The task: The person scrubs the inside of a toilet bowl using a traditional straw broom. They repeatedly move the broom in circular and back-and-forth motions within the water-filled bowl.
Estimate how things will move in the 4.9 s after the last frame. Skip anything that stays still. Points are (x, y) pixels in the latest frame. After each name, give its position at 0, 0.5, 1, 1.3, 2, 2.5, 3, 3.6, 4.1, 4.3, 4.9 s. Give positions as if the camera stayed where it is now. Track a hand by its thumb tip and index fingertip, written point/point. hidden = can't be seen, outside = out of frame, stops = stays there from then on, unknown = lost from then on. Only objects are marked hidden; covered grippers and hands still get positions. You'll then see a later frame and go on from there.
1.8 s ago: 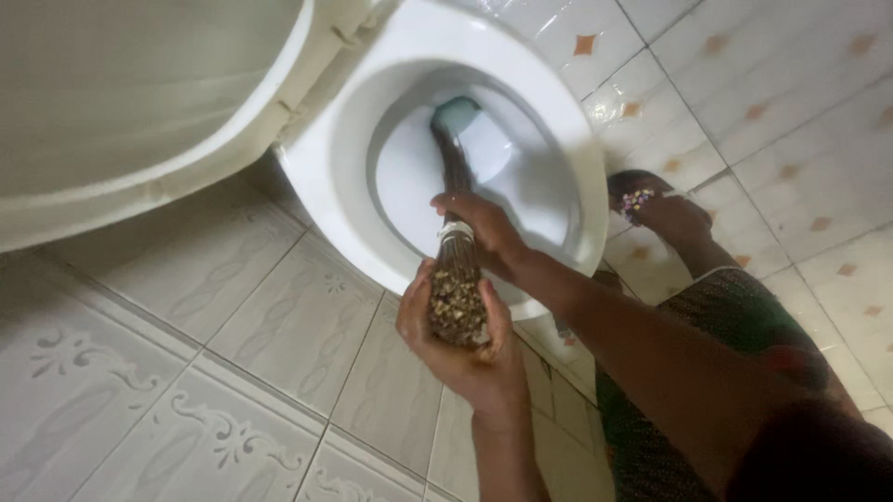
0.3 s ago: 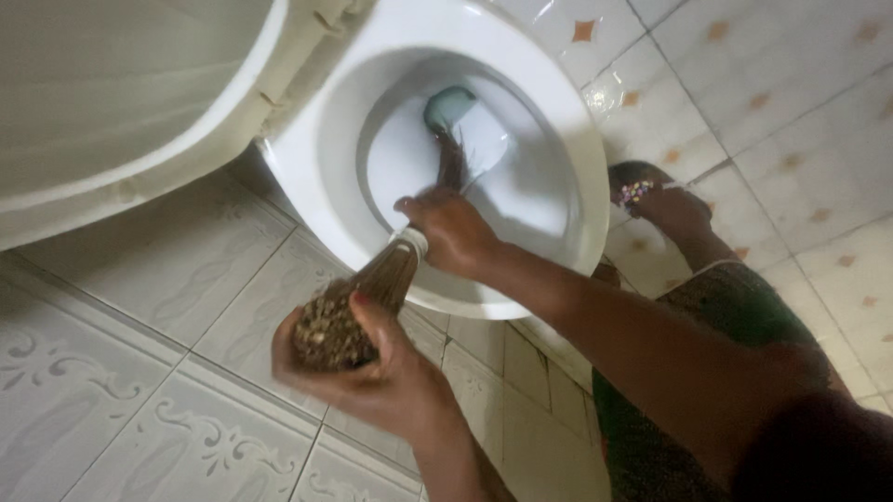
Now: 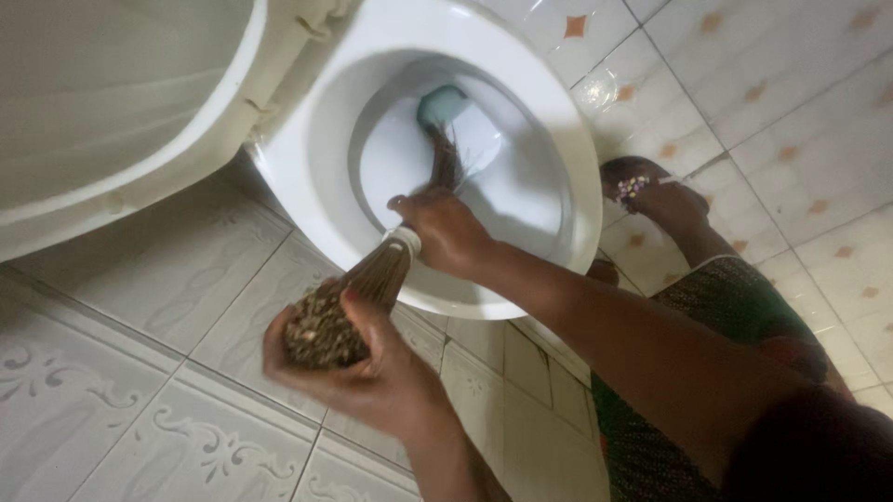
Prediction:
straw broom: (403, 240) (400, 246) (417, 271) (426, 243) (410, 243) (417, 235) (425, 250) (426, 240) (427, 254) (428, 237) (420, 232)
left hand: (354, 295)/(289, 321) (345, 307)/(281, 323) (349, 372)/(328, 400) (386, 337)/(352, 343) (374, 327)/(323, 334) (374, 318)/(341, 334) (390, 332)/(367, 353) (386, 317)/(365, 336) (388, 331)/(364, 351) (399, 303)/(375, 320) (404, 290)/(356, 307)
right hand: (401, 243)/(391, 211) (401, 244)/(395, 213) (415, 257)/(401, 226) (412, 241)/(411, 199) (419, 226)/(396, 180) (440, 215)/(402, 174) (437, 225)/(401, 193) (433, 211)/(408, 186) (438, 223)/(414, 197) (438, 218)/(409, 190) (444, 197)/(416, 187)

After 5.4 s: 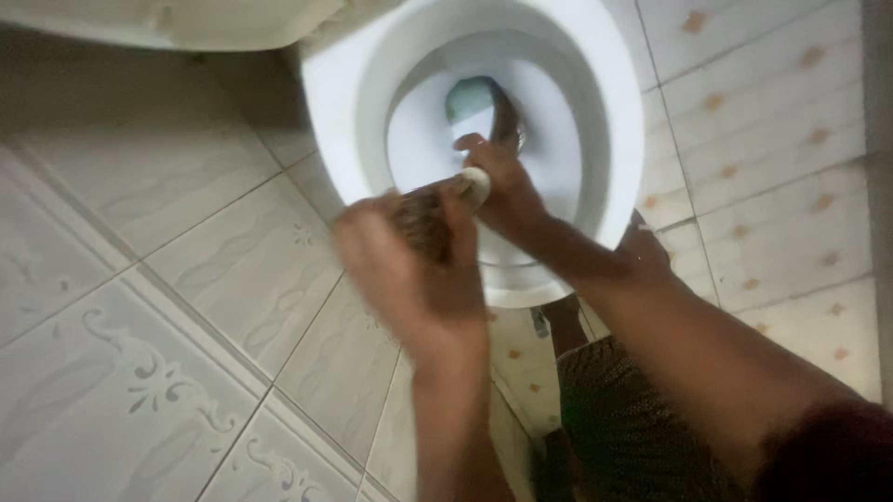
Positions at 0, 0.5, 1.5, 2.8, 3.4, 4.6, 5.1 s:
straw broom: (474, 183) (493, 178) (475, 188) (445, 254) (460, 219) (475, 196) (475, 196)
left hand: (456, 185)/(403, 193) (463, 174)/(415, 172) (401, 192)/(360, 209) (375, 335)/(351, 331) (432, 281)/(385, 277) (427, 202)/(386, 223) (428, 201)/(381, 221)
right hand: (446, 178)/(456, 152) (459, 180)/(469, 148) (453, 182)/(457, 145) (435, 232)/(432, 202) (442, 219)/(442, 166) (439, 204)/(443, 153) (440, 193)/(442, 148)

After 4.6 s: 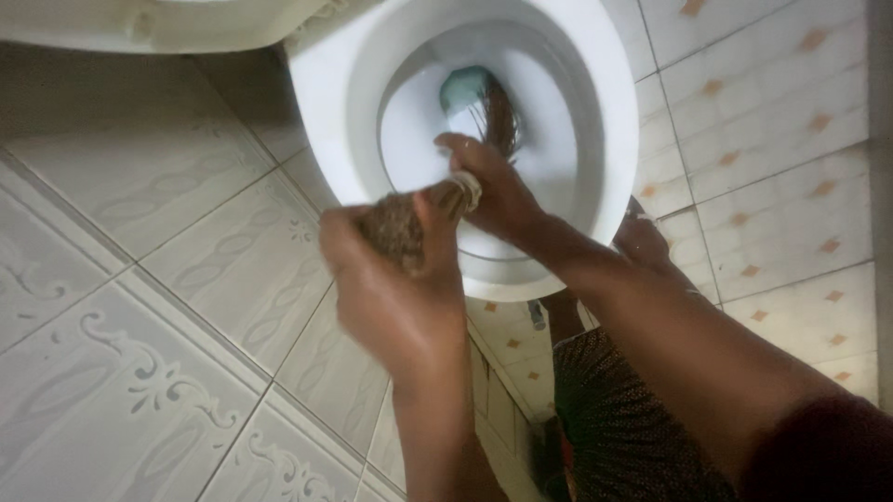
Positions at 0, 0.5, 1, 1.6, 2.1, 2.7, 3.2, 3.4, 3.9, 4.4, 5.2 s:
straw broom: (465, 190) (465, 190) (462, 187) (462, 187) (462, 188) (448, 231) (450, 199) (451, 188) (452, 201) (457, 197) (443, 213)
left hand: (416, 196)/(375, 217) (417, 196)/(370, 215) (417, 207)/(380, 225) (422, 193)/(377, 217) (424, 195)/(378, 215) (381, 283)/(361, 297) (393, 249)/(375, 259) (403, 245)/(387, 260) (407, 248)/(386, 269) (446, 274)/(409, 276) (462, 296)/(404, 295)
right hand: (431, 198)/(434, 147) (432, 187)/(434, 141) (430, 191)/(432, 158) (432, 184)/(436, 153) (437, 184)/(434, 151) (441, 228)/(420, 182) (459, 204)/(431, 163) (462, 186)/(434, 152) (468, 197)/(438, 161) (470, 196)/(441, 168) (453, 216)/(428, 174)

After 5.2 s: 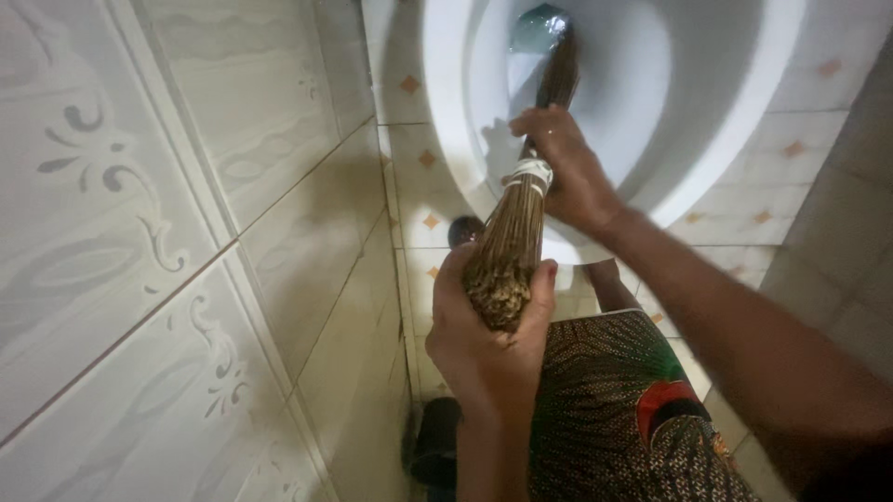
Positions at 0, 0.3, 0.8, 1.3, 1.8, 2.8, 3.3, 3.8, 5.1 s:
straw broom: (532, 174) (543, 155) (550, 158) (556, 150) (573, 154) (570, 158) (593, 150) (579, 158) (590, 155)
left hand: (547, 271)/(476, 247) (554, 219)/(491, 221) (572, 167)/(498, 183) (566, 126)/(498, 140) (605, 149)/(537, 153) (589, 107)/(483, 110) (628, 121)/(561, 130) (622, 102)/(551, 119) (630, 124)/(547, 135)
right hand: (512, 185)/(513, 128) (522, 147)/(516, 119) (519, 147)/(517, 112) (503, 147)/(525, 106) (512, 146)/(530, 125) (513, 156)/(531, 126) (521, 135)/(536, 130) (526, 136)/(534, 133) (523, 148)/(540, 142)

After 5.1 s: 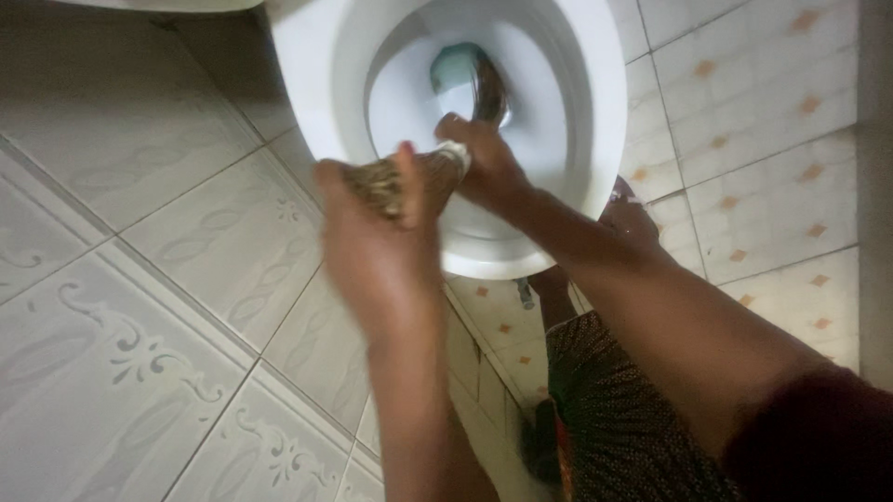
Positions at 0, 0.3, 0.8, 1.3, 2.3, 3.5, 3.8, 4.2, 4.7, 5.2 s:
straw broom: (453, 158) (452, 167) (452, 149) (451, 156) (458, 281) (453, 250) (462, 243) (468, 239) (466, 204) (467, 205)
left hand: (408, 146)/(369, 174) (414, 148)/(377, 181) (462, 132)/(413, 155) (399, 159)/(367, 180) (413, 363)/(401, 363) (477, 349)/(403, 310) (494, 317)/(422, 317) (475, 306)/(413, 280) (471, 269)/(433, 255) (476, 252)/(443, 244)
right hand: (425, 165)/(438, 155) (433, 162)/(439, 155) (446, 148)/(436, 147) (425, 160)/(438, 148) (473, 289)/(443, 242) (454, 262)/(422, 213) (445, 245)/(442, 208) (451, 241)/(449, 209) (442, 204)/(442, 182) (446, 210)/(444, 187)

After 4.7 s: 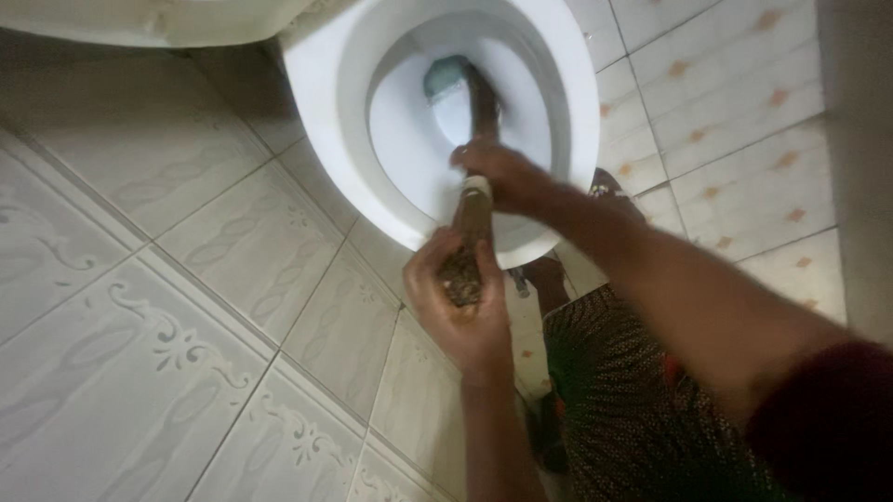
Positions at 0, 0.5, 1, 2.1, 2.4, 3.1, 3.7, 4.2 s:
straw broom: (477, 188) (478, 189) (480, 194) (449, 202) (429, 208) (443, 200) (441, 225) (448, 195)
left hand: (487, 247)/(453, 235) (491, 231)/(461, 225) (503, 243)/(473, 231) (446, 270)/(373, 274) (394, 266)/(339, 284) (441, 274)/(358, 269) (403, 280)/(342, 313) (426, 241)/(360, 252)
right hand: (453, 190)/(452, 169) (457, 195)/(454, 173) (461, 203)/(457, 175) (437, 198)/(428, 174) (421, 202)/(421, 178) (425, 199)/(430, 190) (439, 213)/(432, 178) (428, 192)/(431, 160)

